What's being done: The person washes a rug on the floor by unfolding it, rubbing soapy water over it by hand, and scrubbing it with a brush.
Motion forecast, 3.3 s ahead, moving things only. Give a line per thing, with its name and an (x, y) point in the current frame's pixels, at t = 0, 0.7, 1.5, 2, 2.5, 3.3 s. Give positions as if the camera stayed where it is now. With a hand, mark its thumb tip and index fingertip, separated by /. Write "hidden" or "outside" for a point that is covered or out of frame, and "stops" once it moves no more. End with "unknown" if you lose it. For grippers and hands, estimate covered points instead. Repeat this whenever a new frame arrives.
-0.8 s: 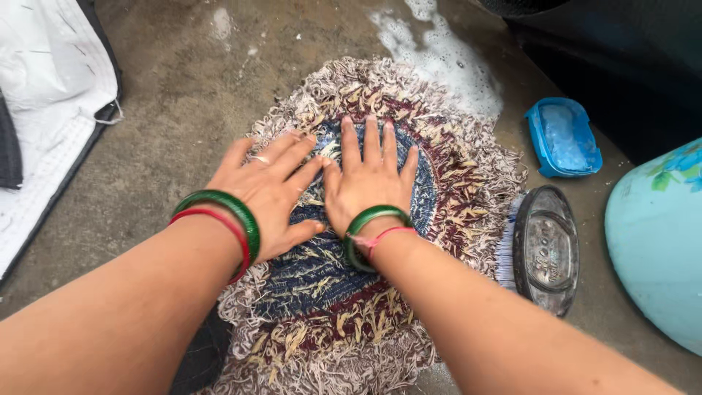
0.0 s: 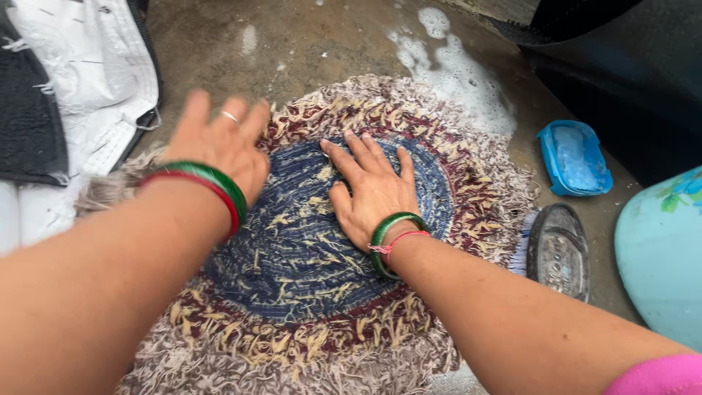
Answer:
oval shaggy rug with blue centre: (318, 230) (305, 235) (308, 234) (307, 232) (317, 230) (311, 232)
left hand: (243, 184)/(241, 166) (214, 126)/(205, 144) (193, 118)/(172, 84) (281, 195)/(263, 142) (228, 175)/(190, 131) (238, 200)/(213, 152)
right hand: (339, 186)/(327, 141) (339, 188)/(327, 141) (337, 190)/(326, 143) (336, 188)/(328, 137) (310, 183)/(336, 135) (266, 240)/(278, 178)

